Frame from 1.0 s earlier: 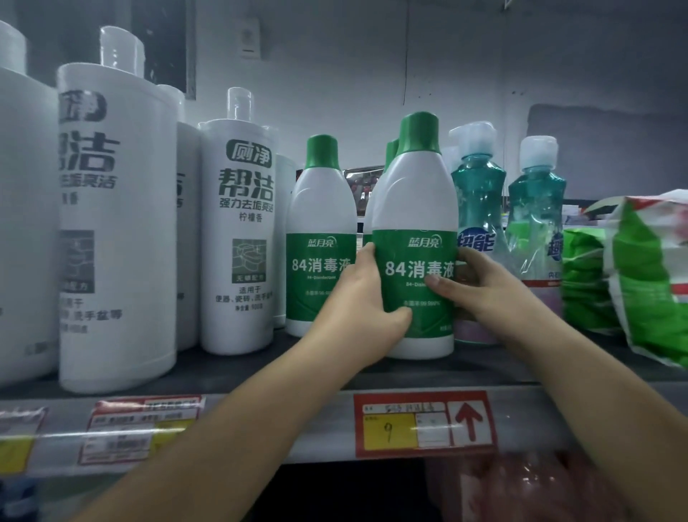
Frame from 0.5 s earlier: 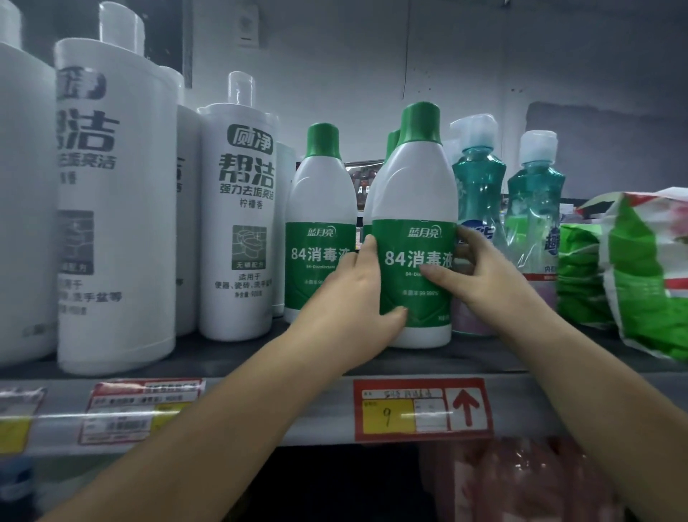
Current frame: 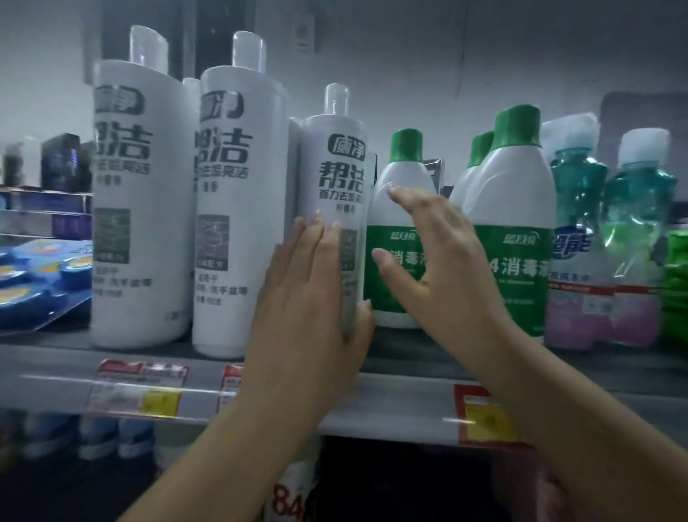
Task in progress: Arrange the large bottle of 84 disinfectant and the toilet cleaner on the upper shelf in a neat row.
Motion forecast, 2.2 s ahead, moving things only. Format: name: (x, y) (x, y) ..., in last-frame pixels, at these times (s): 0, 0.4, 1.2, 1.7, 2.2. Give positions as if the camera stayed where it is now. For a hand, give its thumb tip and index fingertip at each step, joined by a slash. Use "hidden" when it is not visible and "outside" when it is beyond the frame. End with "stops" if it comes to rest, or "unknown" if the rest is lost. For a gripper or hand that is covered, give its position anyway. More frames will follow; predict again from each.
left hand: (360, 301)/(333, 230) (342, 289)/(331, 239) (359, 299)/(316, 243) (366, 299)/(316, 240) (373, 298)/(323, 219)
right hand: (368, 248)/(384, 183) (314, 267)/(327, 251) (309, 265)/(337, 250) (316, 262)/(344, 249) (321, 268)/(331, 247)

